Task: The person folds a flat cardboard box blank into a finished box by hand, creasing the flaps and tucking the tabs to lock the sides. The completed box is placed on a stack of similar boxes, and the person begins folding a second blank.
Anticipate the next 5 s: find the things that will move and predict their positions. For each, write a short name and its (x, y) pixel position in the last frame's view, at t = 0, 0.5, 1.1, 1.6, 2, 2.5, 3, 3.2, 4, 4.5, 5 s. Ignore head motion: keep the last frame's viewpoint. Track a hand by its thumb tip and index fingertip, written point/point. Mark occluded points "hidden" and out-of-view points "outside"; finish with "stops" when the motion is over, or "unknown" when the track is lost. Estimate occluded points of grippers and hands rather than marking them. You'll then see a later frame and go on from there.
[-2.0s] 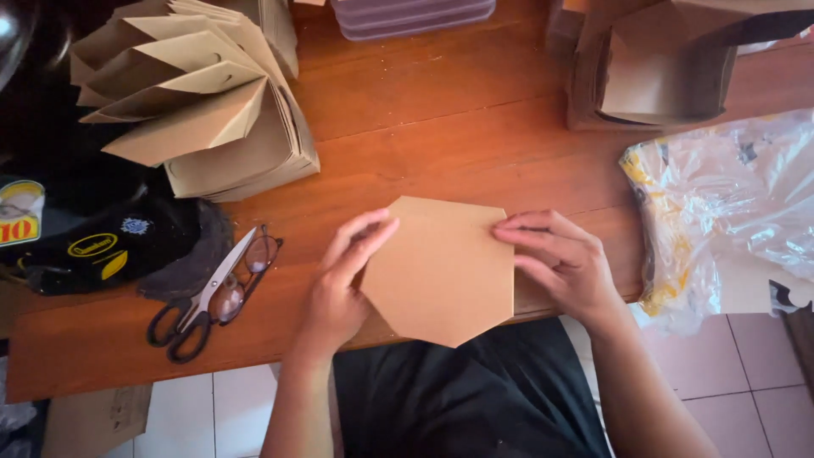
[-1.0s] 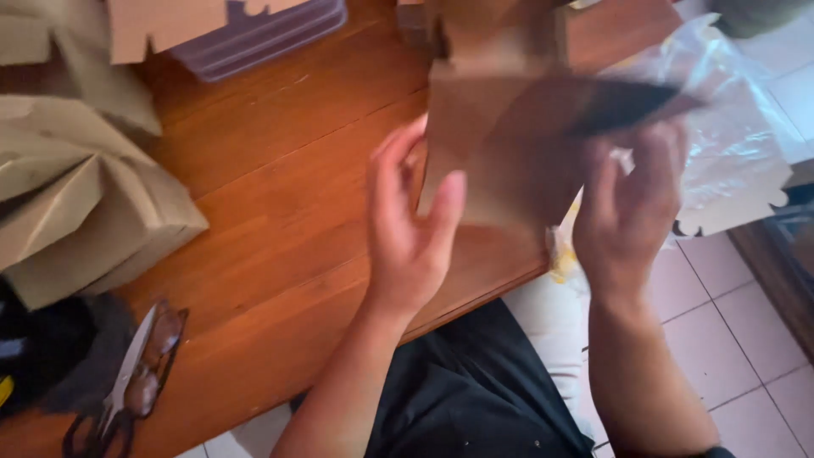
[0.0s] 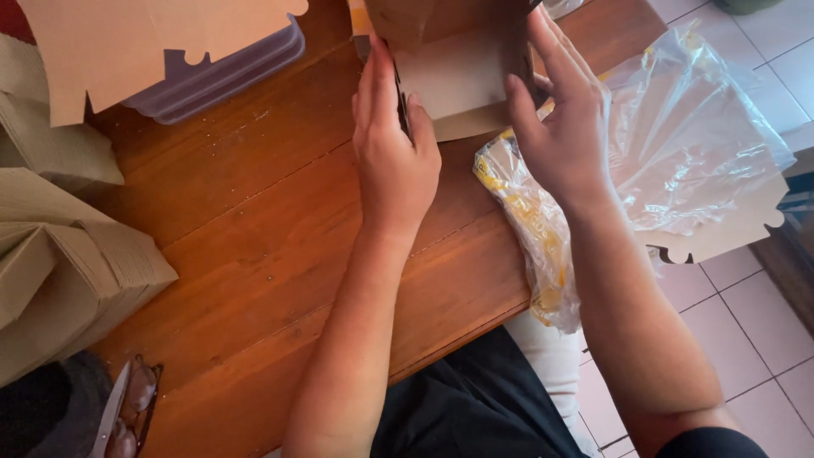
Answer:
folded brown cardboard box: (458, 66) (460, 68) (456, 75) (454, 89) stops
flat die-cut cardboard box blank: (680, 172) (680, 172) (680, 172) (680, 172) (680, 172) (642, 198) (639, 192) (641, 195) (716, 292) (566, 370) (364, 381)
left hand: (408, 98)/(375, 42) (401, 113)/(381, 49) (409, 133)/(378, 46) (540, 214)/(523, 197) (597, 303)/(598, 273) (584, 307)/(585, 278) (571, 312)/(575, 278) (557, 311)/(565, 274) (594, 359)/(618, 357) (437, 431)/(461, 440) outside
right hand: (520, 81)/(531, 10) (535, 83)/(525, 31) (535, 97)/(521, 40) (580, 143)/(590, 97) (631, 299)/(633, 273) (644, 290)/(637, 281) (631, 286)/(624, 268) (623, 280)/(617, 270) (670, 390)/(680, 374) outside outside

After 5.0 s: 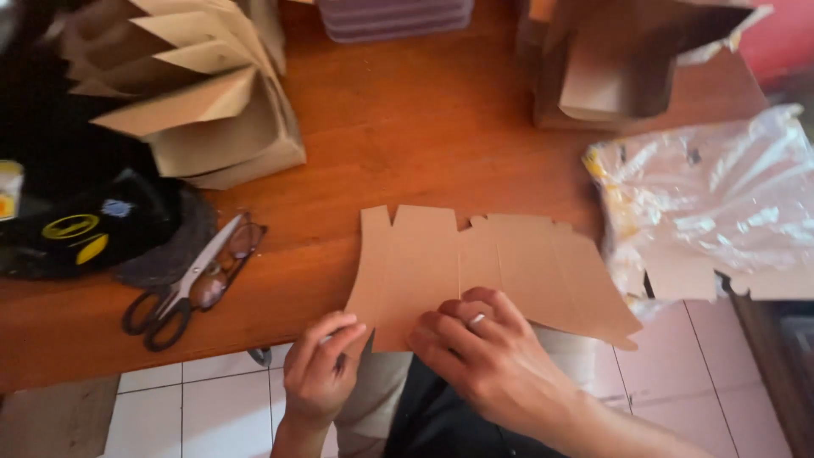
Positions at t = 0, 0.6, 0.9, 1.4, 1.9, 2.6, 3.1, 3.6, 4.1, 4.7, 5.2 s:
flat die-cut cardboard box blank: (490, 277) (456, 283) (444, 275) (445, 219) (462, 230) (455, 229) (447, 227) (444, 228) (449, 232) (450, 235) (458, 233)
left hand: (353, 331)/(359, 327) (351, 336)/(345, 335) (341, 331)/(332, 332) (376, 301)/(375, 298) (377, 298)/(375, 293) (381, 300)/(368, 295) (364, 320)/(369, 311) (371, 293)/(359, 293) (370, 291)/(343, 281) (400, 332)/(414, 297) (411, 285)/(397, 260)
right hand: (430, 350)/(415, 337) (390, 355)/(388, 348) (380, 338)/(383, 343) (420, 317)/(413, 309) (417, 319)/(417, 296) (410, 300)/(421, 289) (403, 298)/(408, 292) (387, 298)/(391, 261) (396, 296)/(389, 246) (440, 310)/(440, 290) (443, 287)/(440, 251)

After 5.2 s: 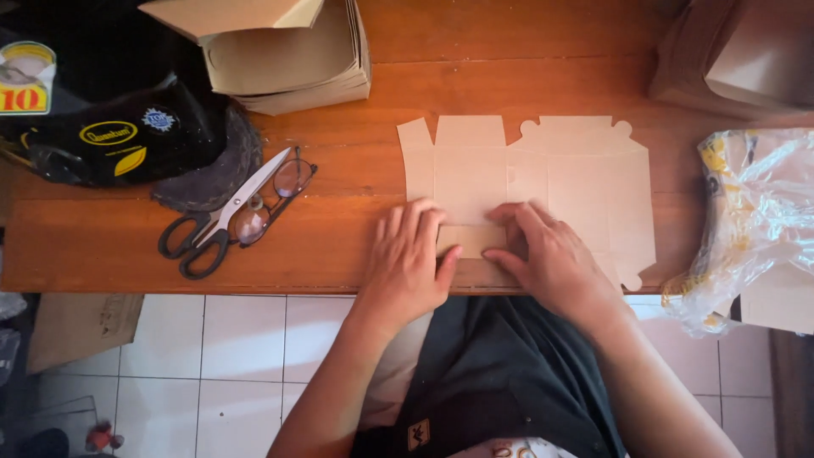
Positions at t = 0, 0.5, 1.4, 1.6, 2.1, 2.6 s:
left hand: (458, 253)/(446, 222) (445, 243)/(417, 200) (475, 254)/(493, 263) (490, 262)/(485, 261) (503, 255)/(496, 235) (517, 296)/(516, 267)
right hand: (491, 258)/(495, 217) (504, 256)/(517, 189) (525, 286)/(520, 245) (524, 276)/(520, 258) (515, 257)/(532, 217) (547, 263)/(552, 211)

